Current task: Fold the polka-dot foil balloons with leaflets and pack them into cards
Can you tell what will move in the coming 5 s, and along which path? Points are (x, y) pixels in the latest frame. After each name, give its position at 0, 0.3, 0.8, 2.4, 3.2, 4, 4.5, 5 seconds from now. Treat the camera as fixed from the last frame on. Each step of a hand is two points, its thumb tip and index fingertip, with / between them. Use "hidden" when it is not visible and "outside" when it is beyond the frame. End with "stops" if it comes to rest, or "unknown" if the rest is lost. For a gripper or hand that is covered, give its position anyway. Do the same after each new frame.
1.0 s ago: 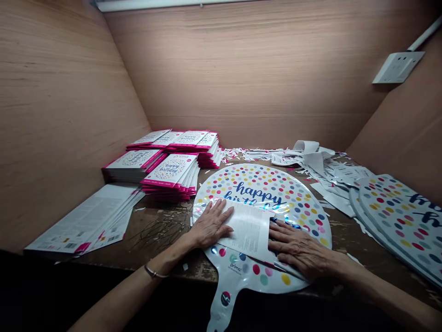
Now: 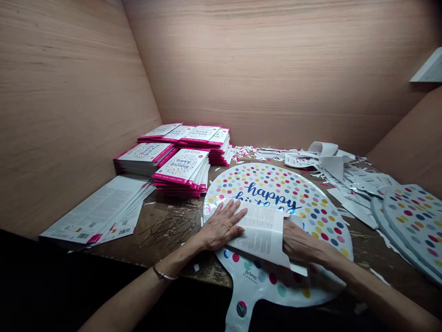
pink and white birthday card sleeve: (258, 232) (281, 244) (276, 239) (291, 248) (281, 235) (279, 230) (278, 229) (279, 233)
left hand: (244, 232)/(246, 212) (277, 249)/(276, 222) (314, 287)/(305, 237) (297, 278)/(316, 266) (282, 272)/(280, 279) (272, 255)/(268, 265) (273, 252)/(267, 242) (276, 273)/(273, 281)

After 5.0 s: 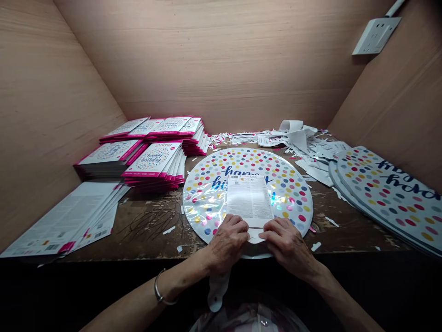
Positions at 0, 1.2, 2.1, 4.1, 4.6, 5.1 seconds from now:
pink and white birthday card sleeve: (249, 205) (260, 229) (267, 255) (247, 213) (144, 140) (167, 122)
left hand: (248, 238)/(247, 245) (250, 267)/(261, 254) (300, 194)/(282, 202) (240, 250)/(247, 229) (151, 141)/(161, 134) (174, 133)/(175, 126)
right hand: (266, 235)/(261, 240) (294, 266)/(275, 254) (303, 200)/(282, 190) unknown

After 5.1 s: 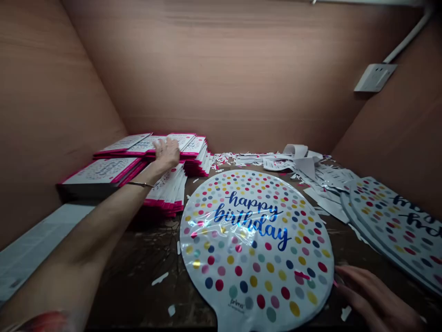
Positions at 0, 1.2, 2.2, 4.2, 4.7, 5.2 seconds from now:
polka-dot foil birthday balloon: (253, 231) (265, 252) (254, 211) (308, 250) (284, 259) (265, 236)
left hand: (179, 155)/(180, 147) (227, 241)/(226, 252) (223, 184)/(218, 182) (280, 274)/(281, 240) (305, 306)/(300, 292) (273, 259)/(273, 262)

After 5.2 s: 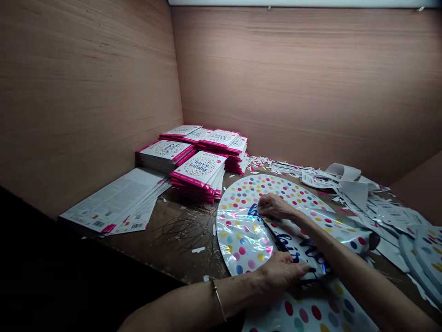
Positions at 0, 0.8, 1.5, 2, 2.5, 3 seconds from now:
polka-dot foil birthday balloon: (311, 242) (345, 261) (338, 262) (320, 278) (309, 251) (307, 242)
left hand: (317, 266)/(312, 271) (282, 220)/(278, 228) (308, 288)/(311, 250) outside/(326, 283) (291, 240)/(292, 254) (278, 234)/(281, 242)
right hand: (261, 213)/(259, 209) outside/(356, 331) (295, 264)/(279, 249) (314, 223)/(308, 210) (336, 211)/(322, 201) (309, 265)/(289, 246)

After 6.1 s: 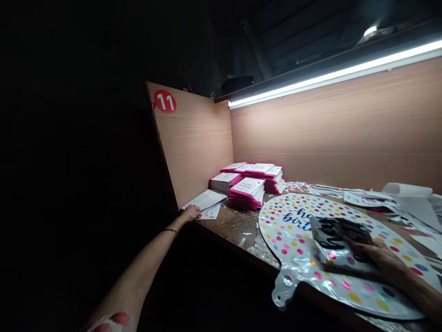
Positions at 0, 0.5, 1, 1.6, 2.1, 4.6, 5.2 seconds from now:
polka-dot foil birthday balloon: (338, 242) (429, 219) (405, 243) (388, 241) (370, 244) hidden hidden
pink and white birthday card sleeve: (204, 200) (322, 230) (314, 224) (298, 230) (299, 228) (298, 224) (306, 230)
left hand: (203, 206)/(201, 203) (274, 233)/(278, 234) (353, 276)/(343, 259) (361, 278)/(341, 259) (363, 275)/(348, 260) (289, 227)/(291, 218) (300, 224)/(303, 220)
right hand: (348, 242)/(356, 242) (433, 222)/outside (408, 246)/(415, 245) (392, 237)/(400, 244) (370, 242)/(376, 248) unknown

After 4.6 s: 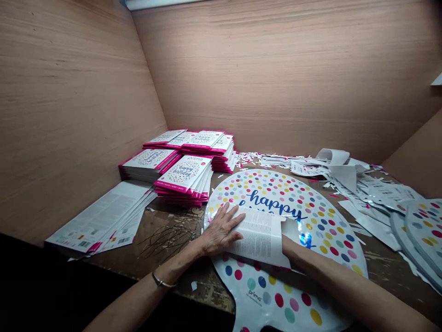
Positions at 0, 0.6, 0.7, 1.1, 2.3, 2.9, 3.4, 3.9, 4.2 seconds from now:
pink and white birthday card sleeve: (257, 236) (266, 244) (269, 247) (270, 249) (293, 254) (294, 253) (298, 257) (303, 261) (299, 264)
left hand: (245, 237)/(246, 216) (258, 233)/(259, 218) (264, 232)/(264, 218) (267, 229)/(267, 217) (332, 308)/(317, 243) (326, 301)/(318, 248) (333, 318)/(320, 248) (298, 294)/(332, 270) (299, 323)/(292, 297)

